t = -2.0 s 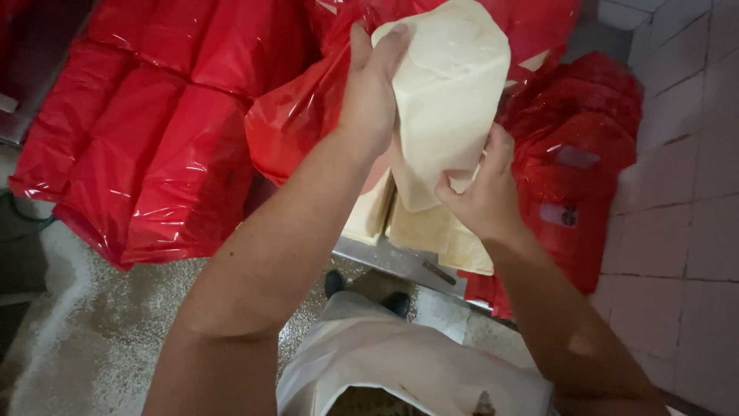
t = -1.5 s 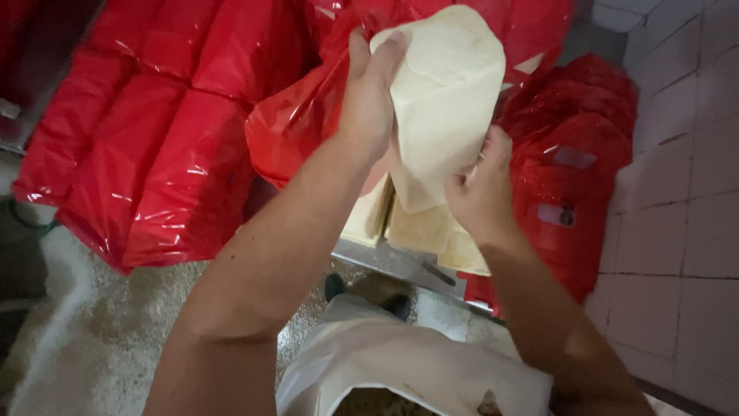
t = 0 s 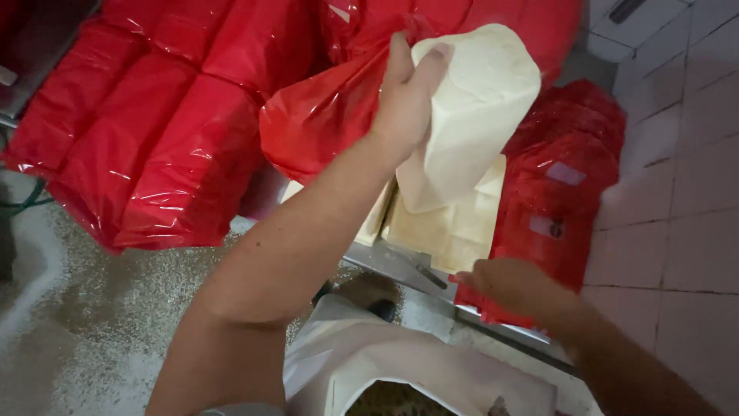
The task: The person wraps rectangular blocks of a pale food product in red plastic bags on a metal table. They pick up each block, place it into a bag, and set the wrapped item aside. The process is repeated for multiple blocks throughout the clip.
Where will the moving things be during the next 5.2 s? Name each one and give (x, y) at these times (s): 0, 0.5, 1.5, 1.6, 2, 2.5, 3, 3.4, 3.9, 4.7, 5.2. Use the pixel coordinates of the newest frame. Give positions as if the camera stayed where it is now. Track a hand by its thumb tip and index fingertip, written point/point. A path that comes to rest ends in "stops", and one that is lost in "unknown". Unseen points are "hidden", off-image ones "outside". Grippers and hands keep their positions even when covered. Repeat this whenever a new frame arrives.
pale cheese block: (468, 116) (496, 126) (506, 137) (512, 137) (515, 138) (495, 122) (353, 138) (362, 156) (452, 195) (445, 176) (439, 151)
red plastic bag: (323, 116) (333, 91) (367, 96) (369, 95) (368, 96) (353, 144) (354, 39) (345, 55) (471, 66) (501, 78) (445, 131)
left hand: (440, 49)/(428, 53) (507, 85)/(453, 50) (509, 100)/(478, 58) (510, 102)/(477, 58) (502, 97)/(465, 56) (503, 91)/(459, 89) (297, 77)/(314, 79) (325, 112)/(338, 87) (480, 176)/(494, 132) (419, 186)/(408, 165) (435, 190)/(428, 89)
right hand: (489, 273)/(473, 264) (482, 196)/(515, 140) (492, 206)/(525, 172) (496, 199)/(527, 178) (478, 313)/(479, 321) (472, 183)/(511, 145) (453, 331)/(458, 327) (485, 265)/(485, 243) (556, 96)/(582, 96) (485, 206)/(482, 200) (456, 204)/(506, 127)

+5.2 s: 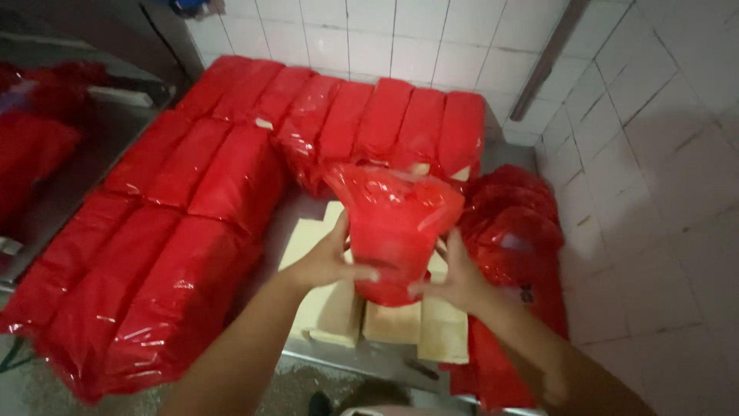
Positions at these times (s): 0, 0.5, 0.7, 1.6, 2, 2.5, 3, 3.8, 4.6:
pale cheese block: (393, 248) (385, 252) (419, 241) (453, 128) stops
red plastic bag: (393, 231) (384, 235) (421, 230) (452, 132) stops
red plastic bag: hidden hidden hidden hidden (512, 307) (512, 310) (521, 300) (481, 314) (494, 358)
left hand: (383, 284)/(364, 205) (392, 288)/(396, 252) (413, 258)/(401, 215) (416, 170)/(414, 155) (365, 272)/(367, 256) (384, 321)/(387, 303) (362, 320)/(365, 304) (459, 304)/(440, 270) (489, 409)/(476, 402)
right hand: (406, 293)/(432, 223) (384, 291)/(401, 231) (423, 277)/(424, 246) (490, 219)/(502, 214) (521, 347)/(516, 348) (518, 301)/(511, 306) (544, 263)/(531, 276) (519, 312)/(524, 325) (572, 413)/(566, 403)

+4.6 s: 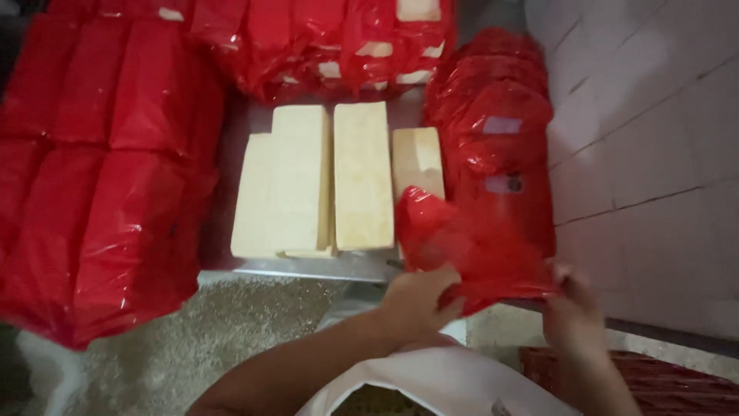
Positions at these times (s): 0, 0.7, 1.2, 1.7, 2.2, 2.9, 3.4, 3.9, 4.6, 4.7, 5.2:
pale cheese block: (363, 176) (363, 176) (363, 177) (402, 210) (409, 145) (443, 132) (430, 142) (411, 147) (336, 182) (329, 192) (331, 206)
red plastic bag: (471, 252) (256, 279) (202, 276) (310, 176) (269, 107) (318, 95) (326, 81) (380, 63) (315, 101) (305, 105) (303, 119)
left hand: (462, 305)/(450, 300) (259, 318)/(256, 285) (244, 282)/(248, 271) (382, 218)/(383, 204) (438, 111)/(393, 82) (482, 114)/(422, 82) (466, 116)/(423, 81) (426, 137)/(414, 92) (291, 189)/(290, 134) (278, 205)/(278, 146) (292, 232)/(292, 164)
right hand: (550, 293)/(544, 285) (413, 249)/(417, 240) (373, 219)/(392, 206) (443, 200)/(409, 221) (454, 132)/(457, 121) (405, 174)/(395, 173) (490, 308)/(487, 308) (490, 342)/(469, 313) (468, 335)/(468, 325) (474, 338)/(473, 335) (443, 242)/(438, 217)

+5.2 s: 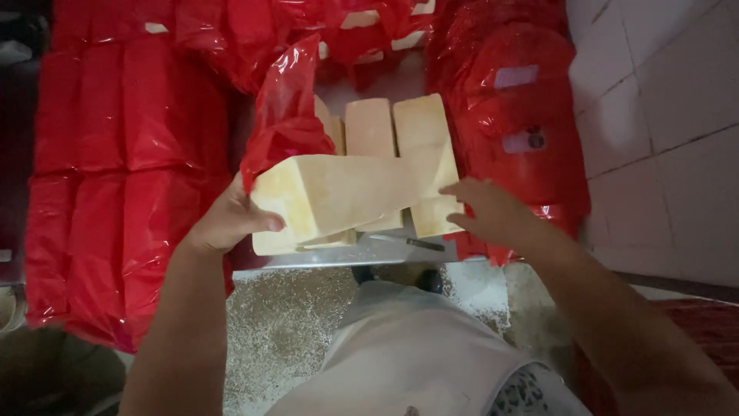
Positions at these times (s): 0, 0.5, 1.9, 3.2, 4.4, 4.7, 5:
pale cheese block: (329, 199) (333, 183) (369, 175) (387, 192) (398, 165) (396, 151) (325, 89)
red plastic bag: (285, 116) (275, 108) (279, 114) (424, 132) (399, 142) (396, 131) (318, 78)
left hand: (288, 233)/(279, 165) (308, 203)/(293, 143) (351, 171)/(319, 139) (357, 219)/(347, 212) (388, 213)/(380, 166) (379, 197)/(354, 143) (302, 96)/(303, 74)
right hand: (450, 219)/(444, 193) (430, 211)/(419, 181) (428, 146)/(430, 107) (452, 201)/(450, 197) (403, 221)/(396, 179) (398, 256)/(392, 219) (356, 127)/(355, 120)

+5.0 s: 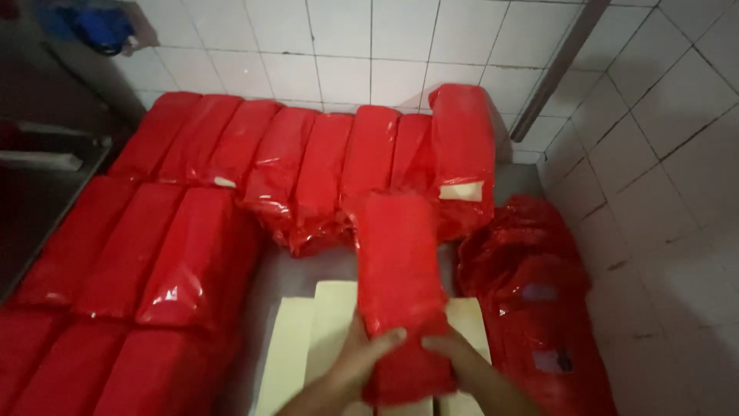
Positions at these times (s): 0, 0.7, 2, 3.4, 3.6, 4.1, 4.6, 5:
pale cheese block: (402, 298) (417, 142) (419, 191) (419, 191) hidden hidden hidden hidden
red plastic bag: (402, 291) (417, 146) (420, 201) (420, 201) hidden hidden hidden hidden
red plastic bag: hidden (549, 389) outside outside outside outside outside outside
left hand: (405, 327)/(394, 290) (406, 169)/(389, 151) outside outside outside outside outside outside
right hand: (424, 340)/(412, 321) (540, 400)/(534, 381) outside outside outside outside outside/(359, 412) (383, 403)/(377, 409)

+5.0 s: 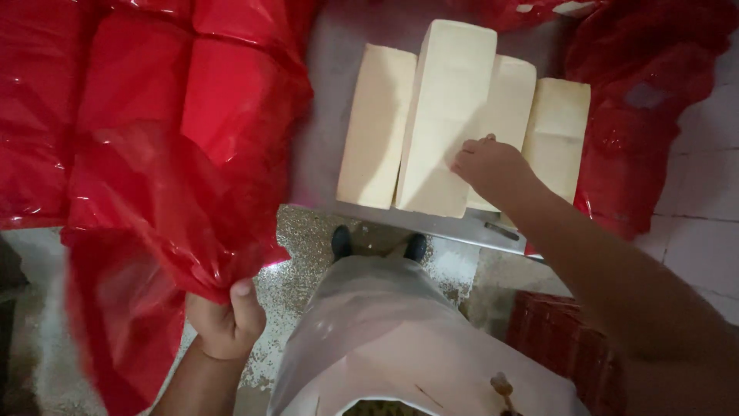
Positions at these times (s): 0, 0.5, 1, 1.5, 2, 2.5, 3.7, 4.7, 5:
red plastic bag: (162, 243) (171, 224) (160, 226) (173, 222) (173, 224) (177, 218) (175, 231) (315, 177) (317, 174)
left hand: (243, 282)/(244, 279) (243, 255)/(237, 250) (245, 252)/(241, 246) (262, 243)/(253, 237) (261, 243)/(252, 240) (263, 243)/(254, 241) (280, 246)/(267, 245) (426, 201)/(398, 177) (425, 200)/(401, 181)
right hand: (480, 165)/(473, 169) (455, 168)/(463, 170) (471, 178)/(465, 170) (480, 218)/(490, 217) (467, 193)/(473, 194) (488, 201)/(494, 198) (493, 225)/(500, 228) (490, 217)/(482, 196) (469, 208)/(469, 193)

